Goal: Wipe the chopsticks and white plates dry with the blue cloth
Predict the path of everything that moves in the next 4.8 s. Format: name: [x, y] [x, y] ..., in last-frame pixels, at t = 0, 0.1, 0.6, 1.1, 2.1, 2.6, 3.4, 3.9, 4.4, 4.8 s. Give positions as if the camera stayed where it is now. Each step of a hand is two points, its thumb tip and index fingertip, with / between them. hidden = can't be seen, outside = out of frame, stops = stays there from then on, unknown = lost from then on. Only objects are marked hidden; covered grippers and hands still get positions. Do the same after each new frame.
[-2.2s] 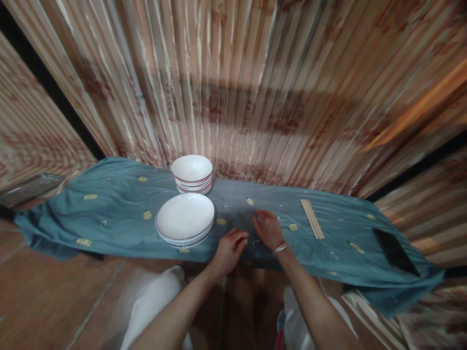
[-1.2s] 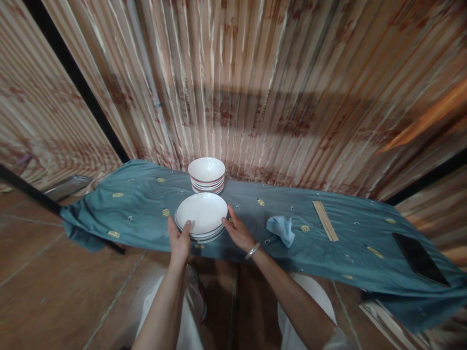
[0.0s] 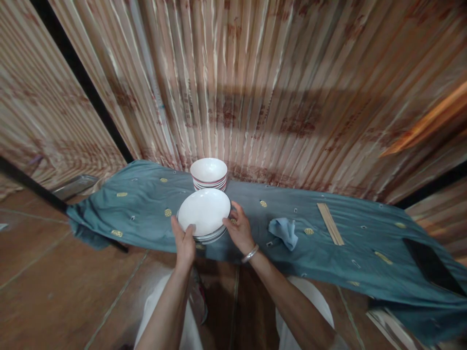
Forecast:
white plate with dark rim: [204, 211] [204, 210] [209, 210] [262, 212] [272, 226] [274, 227] [276, 225] [276, 228] stops
small blue cloth: [284, 232] [284, 232] [284, 232] [283, 228] [281, 221] [276, 219] [262, 232] [283, 243] [277, 216] [266, 211]
left hand: [192, 223]/[172, 214] [192, 223]/[171, 215] [193, 223]/[174, 210] [258, 230]/[228, 208] [264, 235]/[255, 220] [268, 236]/[253, 216] stops
right hand: [222, 219]/[229, 202] [223, 220]/[229, 201] [231, 223]/[233, 203] [285, 222]/[280, 213] [290, 226]/[283, 220] [282, 226]/[277, 219] [269, 241]/[259, 240] [291, 244]/[283, 249] [283, 226]/[276, 215] [270, 221]/[264, 210]

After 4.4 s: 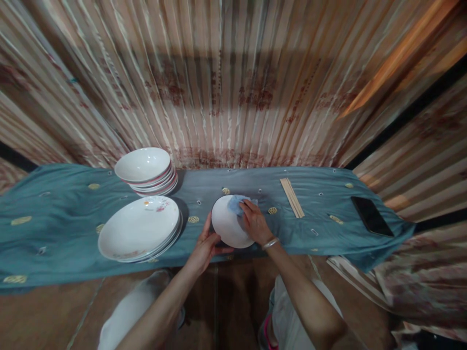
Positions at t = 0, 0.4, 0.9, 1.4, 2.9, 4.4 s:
small blue cloth: [238, 205] [224, 203] [216, 226] [246, 235] [211, 224] [226, 205]
right hand: [245, 215]/[237, 204] [229, 213]/[222, 202] [226, 236]/[214, 233] [248, 236]/[244, 243] [220, 231]/[212, 229] [225, 220]/[219, 207]

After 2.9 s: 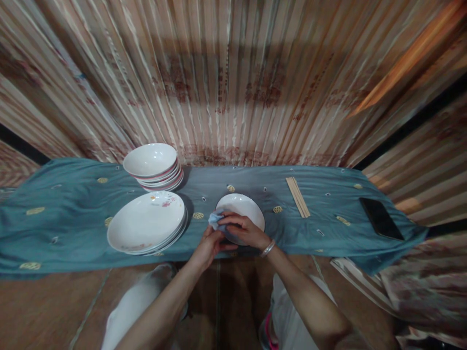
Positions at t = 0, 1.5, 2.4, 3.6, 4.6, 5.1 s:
small blue cloth: [216, 221] [231, 202] [229, 197] [242, 249] [242, 200] [218, 209]
right hand: [225, 227]/[216, 226] [230, 217]/[224, 204] [233, 212]/[228, 198] [245, 241]/[241, 250] [244, 212]/[241, 197] [224, 216]/[217, 209]

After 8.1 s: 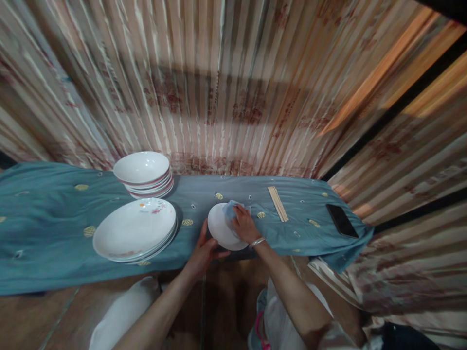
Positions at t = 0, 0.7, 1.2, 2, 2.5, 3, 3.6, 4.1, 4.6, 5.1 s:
small blue cloth: [233, 211] [204, 219] [216, 249] [241, 227] [228, 212] [210, 223] [233, 246] [239, 222] [221, 227] [238, 248]
right hand: [233, 219]/[231, 208] [211, 228]/[202, 221] [221, 247]/[216, 251] [247, 232]/[242, 234] [229, 218]/[224, 207] [214, 231]/[205, 223] [237, 249]/[230, 252] [241, 228]/[235, 224] [224, 236]/[215, 231] [245, 252]/[235, 253]

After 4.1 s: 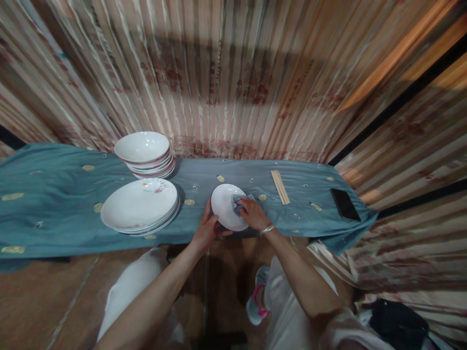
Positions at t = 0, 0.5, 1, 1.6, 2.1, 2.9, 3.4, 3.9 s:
white plate with dark rim: [230, 207] [231, 207] [231, 207] [230, 206] [228, 199] [241, 208] [240, 209] [244, 215]
small blue cloth: [239, 203] [221, 207] [237, 226] [257, 206] [258, 203] [251, 176] [254, 176] [243, 179]
left hand: [221, 216]/[210, 199] [220, 216]/[209, 199] [220, 216]/[211, 199] [218, 214]/[210, 198] [215, 211]/[211, 196] [218, 218]/[220, 202] [217, 218]/[220, 204] [217, 219]/[224, 204]
right hand: [241, 209]/[235, 205] [223, 215]/[215, 210] [243, 230]/[234, 231] [265, 210]/[257, 208] [259, 197]/[256, 191] [275, 181]/[249, 184] [277, 181]/[252, 181] [273, 181]/[249, 182]

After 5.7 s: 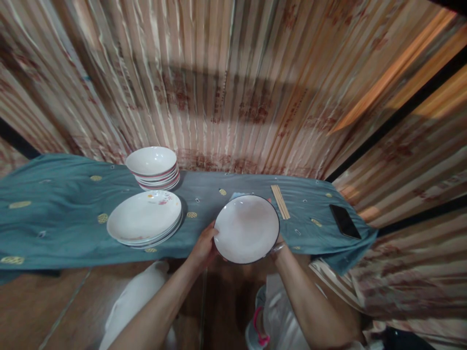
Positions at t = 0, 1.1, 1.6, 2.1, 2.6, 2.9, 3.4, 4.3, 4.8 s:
white plate with dark rim: [247, 228] [238, 213] [240, 234] [240, 235] [238, 226] [236, 221] [240, 219] [231, 213] [231, 219]
small blue cloth: [239, 195] [262, 198] [257, 202] [254, 201] [250, 203] hidden hidden [250, 189] [233, 191]
left hand: [221, 233]/[228, 218] [214, 216]/[214, 214] [215, 216]/[220, 221] [215, 219]/[220, 226] [217, 218]/[220, 225] [216, 216]/[218, 222] [236, 238]/[237, 220] [224, 218]/[225, 216] [227, 219]/[228, 215]
right hand: [268, 199]/[245, 202] [260, 210]/[257, 200] [258, 215]/[254, 208] [260, 207]/[254, 210] [256, 207]/[252, 203] [252, 211]/[248, 210] [257, 210]/[256, 211] [252, 203]/[248, 191] [229, 208]/[228, 193]

